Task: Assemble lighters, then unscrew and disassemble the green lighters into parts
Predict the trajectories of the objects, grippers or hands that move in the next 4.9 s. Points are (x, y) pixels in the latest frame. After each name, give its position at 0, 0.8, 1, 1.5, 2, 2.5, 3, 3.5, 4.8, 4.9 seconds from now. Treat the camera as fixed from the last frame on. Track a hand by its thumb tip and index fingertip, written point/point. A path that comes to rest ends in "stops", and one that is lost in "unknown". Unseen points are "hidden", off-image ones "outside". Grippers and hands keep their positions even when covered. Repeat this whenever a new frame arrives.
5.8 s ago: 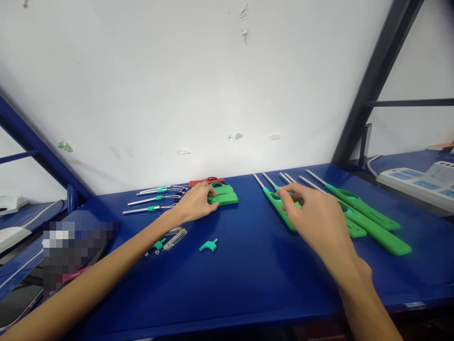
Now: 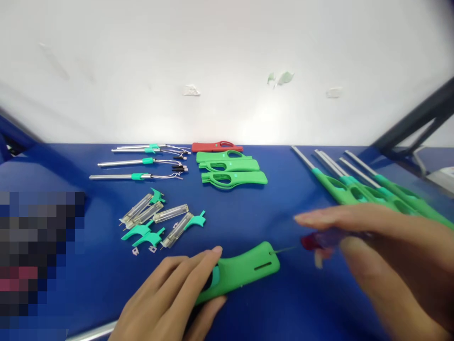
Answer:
green long-nozzle lighter: (231, 272) (234, 286) (234, 284) (235, 284) (236, 284) (234, 290) (234, 277) (235, 280) stops
small purple-handled screwdriver: (312, 242) (360, 308) (364, 320) (373, 316) (364, 303) (337, 279) (356, 305) (369, 320) (376, 318) (375, 311)
left hand: (217, 290)/(218, 250) (216, 289)/(227, 260) (215, 287)/(227, 258) (217, 290)/(228, 259) (217, 290)/(227, 259) (212, 289)/(226, 264) (212, 284)/(226, 261) (214, 288)/(226, 263) stops
right hand: (322, 243)/(317, 227) (344, 277)/(350, 280) (359, 291)/(351, 300) (370, 286)/(360, 287) (347, 287)/(347, 281) (318, 282)/(298, 238) (356, 302)/(318, 254) (392, 312)/(343, 274) (385, 289)/(349, 275) (370, 277)/(350, 270)

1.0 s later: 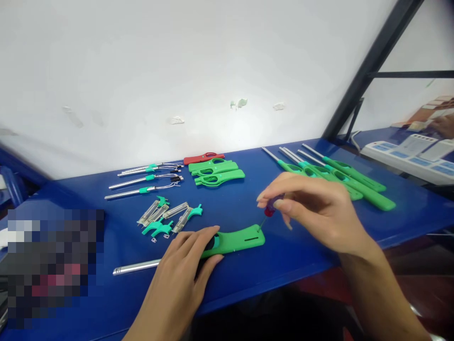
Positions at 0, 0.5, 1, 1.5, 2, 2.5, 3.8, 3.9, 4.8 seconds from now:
right hand: (272, 203)/(260, 201) (274, 199)/(262, 194) (266, 202)/(262, 197) (255, 205)/(250, 192) (266, 204)/(257, 195) (274, 200)/(265, 199) (272, 194)/(263, 195) (270, 193)/(262, 192) (264, 201)/(265, 196)

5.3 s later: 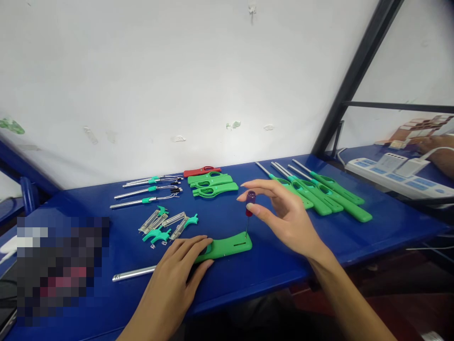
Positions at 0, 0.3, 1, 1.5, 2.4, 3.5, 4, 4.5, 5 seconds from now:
green long-nozzle lighter: (221, 248) (221, 248) (221, 248) (221, 247) (221, 248) (212, 253) (215, 251) (219, 251) (229, 250)
small purple-handled screwdriver: (249, 209) (249, 205) (250, 212) (264, 209) (257, 223) (247, 252) (267, 238) (255, 245) (275, 241)
left hand: (211, 256)/(215, 240) (212, 257)/(215, 240) (212, 257)/(215, 241) (212, 257)/(215, 241) (208, 255)/(214, 242) (177, 245)/(185, 246) (166, 232)/(171, 228) (183, 256)/(192, 252) (183, 270)/(197, 255)
right hand: (248, 205)/(243, 189) (244, 210)/(244, 191) (239, 220)/(242, 207) (243, 215)/(241, 217) (245, 228)/(247, 230) (214, 248)/(204, 236) (233, 234)/(228, 237) (232, 261)/(241, 248) (242, 261)/(247, 254)

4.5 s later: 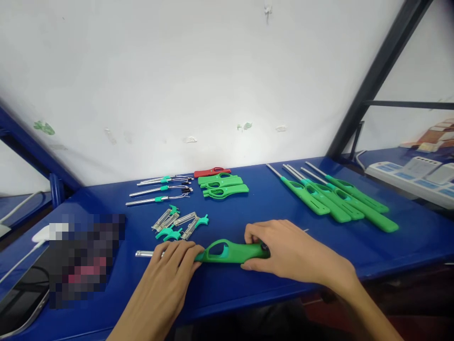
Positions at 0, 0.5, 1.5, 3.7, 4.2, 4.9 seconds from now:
green long-nozzle lighter: (231, 253) (242, 252) (236, 279) (294, 248) (253, 238) (245, 254)
small purple-handled screwdriver: (267, 249) (289, 246) (303, 279) hidden (317, 226) (279, 250)
left hand: (195, 256)/(203, 252) (195, 269)/(209, 255) (203, 308)/(210, 278) (250, 283)/(242, 282) (213, 257)/(218, 256) (213, 260)/(219, 256)
right hand: (243, 264)/(252, 251) (254, 265)/(259, 258) (267, 260)/(242, 260) unknown

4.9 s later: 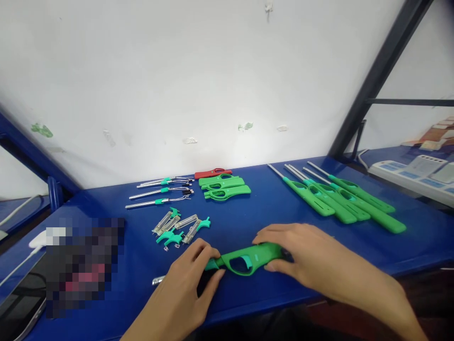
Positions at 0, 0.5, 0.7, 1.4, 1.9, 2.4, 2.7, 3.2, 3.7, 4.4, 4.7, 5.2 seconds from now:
green long-nozzle lighter: (250, 259) (239, 263) (241, 263) (253, 261) (257, 260) (254, 262) (252, 262) (254, 262) (255, 262) (255, 262) (254, 261) (250, 254)
small purple-handled screwdriver: (285, 254) (279, 244) (277, 243) (284, 222) (288, 240) (286, 242) (287, 242) (289, 244) (294, 245) (299, 238) (304, 236) (327, 220)
teal plastic trigger: hidden hidden hidden (246, 261) (247, 259) (243, 262) (233, 257) (218, 250) (203, 243) stops
clear plastic fuel tank: hidden hidden hidden (270, 253) (270, 254) (267, 255) (266, 254) (265, 251) (265, 246) (265, 241) (266, 241) (275, 223)
left hand: (217, 265)/(223, 261) (215, 265)/(222, 265) (215, 265)/(223, 267) (218, 265)/(228, 253) (230, 257)/(241, 260) (229, 259)/(236, 264) (218, 254)/(223, 255) (229, 256)/(238, 247) (236, 257)/(246, 252) (232, 257)/(243, 261) (235, 257)/(242, 267) (233, 255)/(241, 245)
right hand: (266, 265)/(253, 247) (235, 275)/(237, 263) (235, 273)/(237, 265) (258, 225)/(257, 214) (274, 259)/(269, 252) (270, 258)/(267, 255) (270, 257)/(267, 254) (274, 247)/(267, 250) (277, 242)/(263, 247) (275, 237)/(263, 238) (278, 233)/(267, 237) (286, 215)/(279, 218)

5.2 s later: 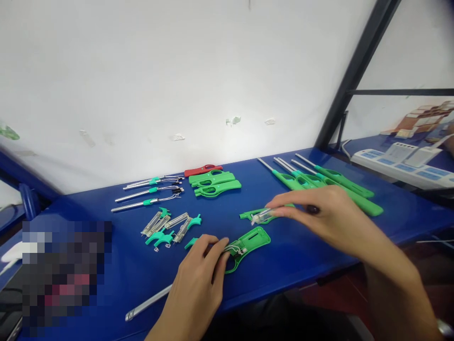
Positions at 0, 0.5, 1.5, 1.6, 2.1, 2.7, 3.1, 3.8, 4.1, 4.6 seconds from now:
green long-nozzle lighter: (240, 248) (234, 261) (229, 263) (229, 263) (229, 263) (229, 263) (235, 254) (237, 256) stops
small purple-handled screwdriver: (311, 209) (277, 235) (258, 242) (258, 248) (276, 225) (279, 222) (273, 238) (270, 239) stops
clear plastic fuel tank: (263, 216) (237, 244) (218, 251) (214, 256) (204, 249) (203, 251) (203, 247) stops
left hand: (223, 251)/(232, 240) (218, 253)/(230, 249) (206, 257)/(210, 235) (212, 260)/(219, 245) (192, 253)/(200, 246) (193, 253)/(197, 251) (196, 264)/(202, 258) (185, 278)/(207, 261) (178, 289)/(214, 257) (171, 295)/(215, 258)
right hand: (273, 207)/(267, 211) (245, 238)/(237, 239) (227, 243)/(222, 247) (223, 249)/(219, 252) (242, 222)/(240, 225) (249, 222)/(245, 223) (249, 253)/(239, 235) (250, 261)/(245, 250) stops

